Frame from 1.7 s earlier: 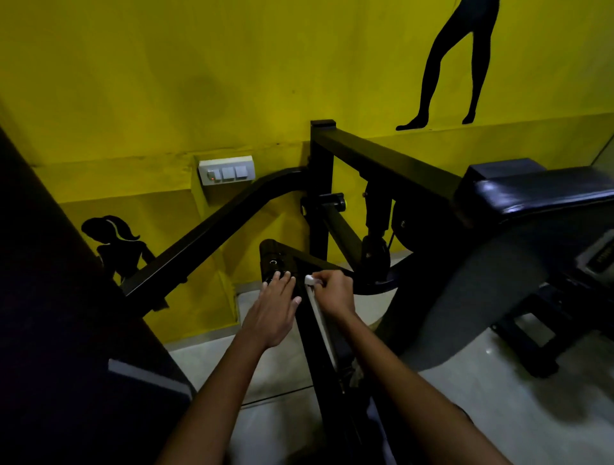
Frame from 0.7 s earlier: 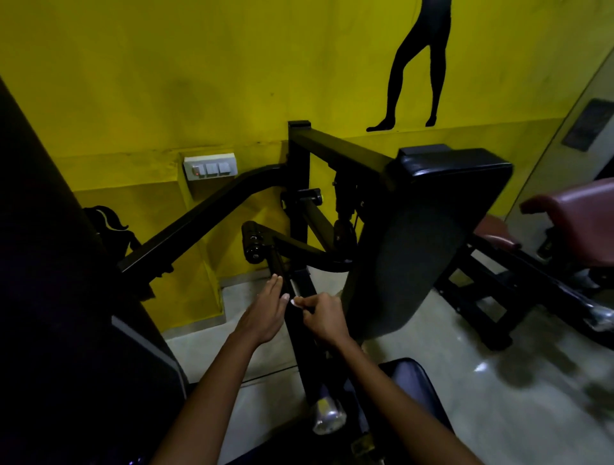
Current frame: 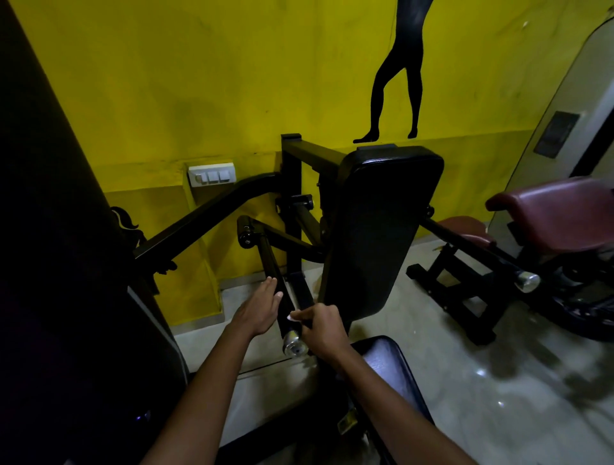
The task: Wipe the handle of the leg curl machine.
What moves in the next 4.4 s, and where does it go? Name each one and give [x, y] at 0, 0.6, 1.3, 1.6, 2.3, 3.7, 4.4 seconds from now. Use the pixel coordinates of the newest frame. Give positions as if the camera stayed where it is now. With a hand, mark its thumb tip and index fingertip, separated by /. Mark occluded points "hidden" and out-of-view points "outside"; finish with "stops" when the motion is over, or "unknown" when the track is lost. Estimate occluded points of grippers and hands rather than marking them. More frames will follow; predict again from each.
small white wipe: [291, 317] [287, 295] [256, 234] [257, 244] [268, 268] [277, 318] [260, 243]
left hand: [279, 291]/[274, 276] [268, 271]/[265, 258] [262, 227]/[267, 221] [265, 230]/[272, 228] [276, 251]/[280, 249] [287, 282]/[284, 269] [261, 227]/[263, 219]
right hand: [303, 323]/[291, 312] [301, 297]/[288, 286] [264, 250]/[257, 245] [267, 266]/[267, 263] [270, 289]/[273, 289] [281, 328]/[281, 328] [265, 261]/[265, 260]

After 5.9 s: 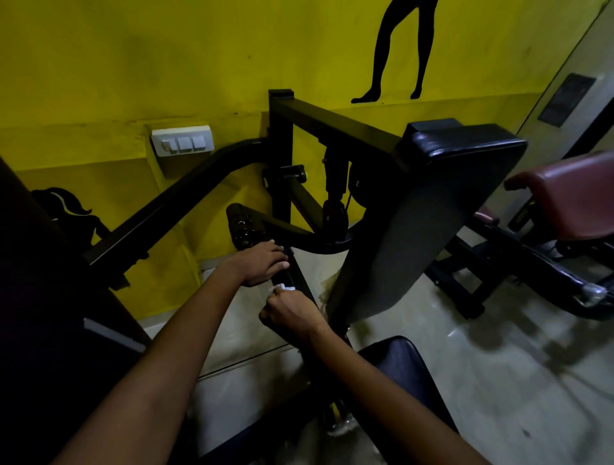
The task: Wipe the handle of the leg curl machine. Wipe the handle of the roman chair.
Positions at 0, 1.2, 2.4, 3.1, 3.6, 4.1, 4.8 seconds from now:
small white wipe: [284, 288] [312, 367] outside hidden hidden hidden hidden
left hand: [288, 264]/[286, 256] [307, 316]/[304, 295] outside unknown
right hand: [279, 304]/[275, 310] [325, 407]/[321, 417] outside unknown

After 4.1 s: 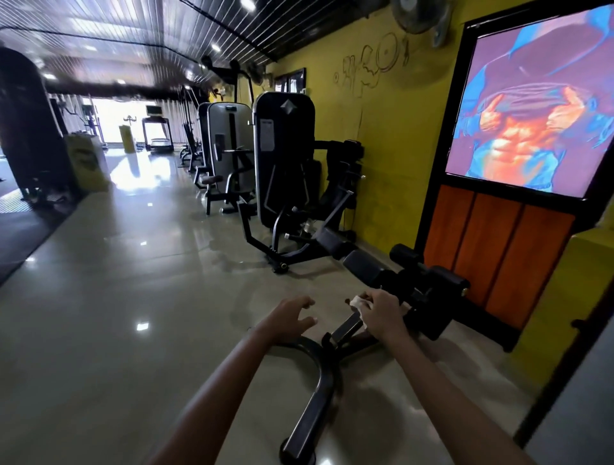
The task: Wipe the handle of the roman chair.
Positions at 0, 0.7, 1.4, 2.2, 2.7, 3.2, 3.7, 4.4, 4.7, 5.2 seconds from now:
small white wipe: [358, 303] [369, 260] [374, 279] [373, 288] [372, 293] [367, 299] [357, 307] [375, 299] [381, 296] [370, 304]
left hand: [316, 320]/[313, 303] [336, 256]/[338, 250] [354, 267]/[361, 260] [373, 274]/[381, 266] stops
right hand: [358, 301]/[359, 303] [368, 262]/[366, 262] [377, 282]/[374, 282] [378, 291]/[377, 292] [371, 295]/[373, 292] [365, 305]/[368, 298] [354, 316]/[359, 303] [382, 294]/[382, 295] [381, 296]/[383, 297] [369, 303]/[372, 303]

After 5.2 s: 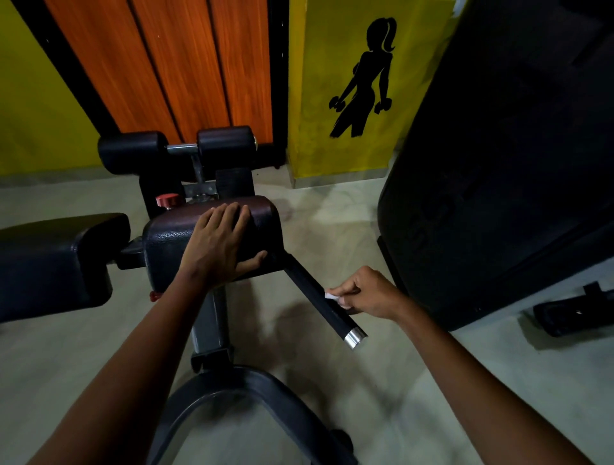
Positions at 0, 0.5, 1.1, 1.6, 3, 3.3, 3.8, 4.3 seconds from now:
small white wipe: [335, 298] [342, 279] [320, 276] [302, 273] hidden [290, 259] [306, 284] [351, 326]
right hand: [334, 299]/[328, 292] [342, 275]/[333, 271] [287, 290]/[287, 273] [296, 308]/[296, 289] [296, 257]/[289, 257] [301, 260]/[290, 259] [313, 282]/[308, 274] [356, 319]/[347, 310]

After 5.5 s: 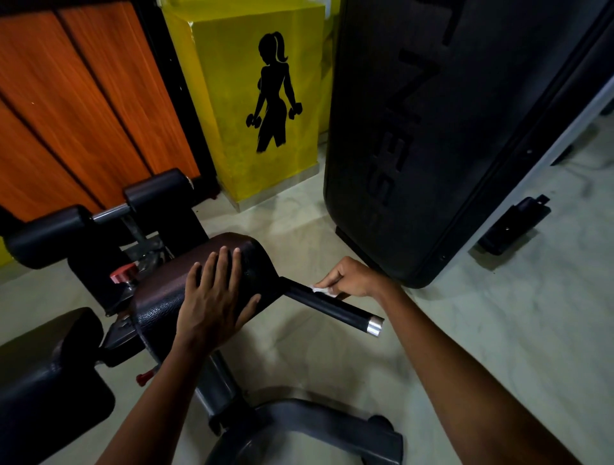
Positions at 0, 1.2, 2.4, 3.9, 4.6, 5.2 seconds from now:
small white wipe: [324, 290] [290, 289] [220, 365] outside outside outside
left hand: [255, 294]/[228, 257] [256, 294]/[231, 254] outside/[15, 446] outside outside outside
right hand: [337, 293]/[319, 287] [301, 295]/[296, 292] [200, 365]/[212, 371] outside outside outside

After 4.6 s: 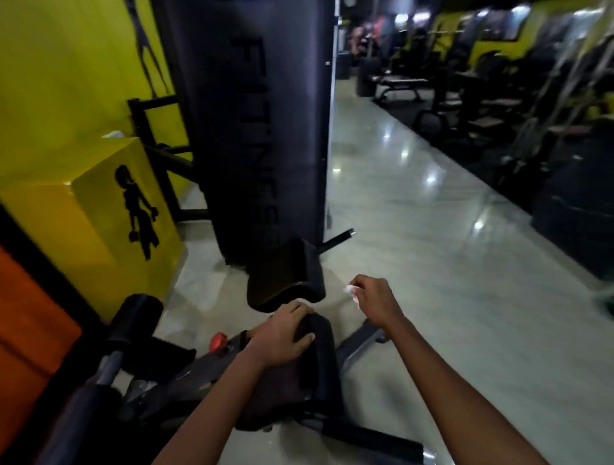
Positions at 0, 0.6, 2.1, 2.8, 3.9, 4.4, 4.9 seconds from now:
small white wipe: [352, 292] [380, 396] hidden hidden hidden [418, 441] [346, 434]
left hand: [315, 334]/[314, 309] [317, 389]/[329, 361] [317, 393]/[329, 375] [317, 392]/[329, 375] [318, 392]/[329, 374] [319, 392]/[333, 381] [313, 393]/[330, 382]
right hand: [353, 291]/[354, 296] [379, 399]/[377, 401] [342, 449]/[342, 438] [343, 427]/[348, 421] [329, 436]/[344, 417] outside/[418, 454] [338, 442]/[340, 433]

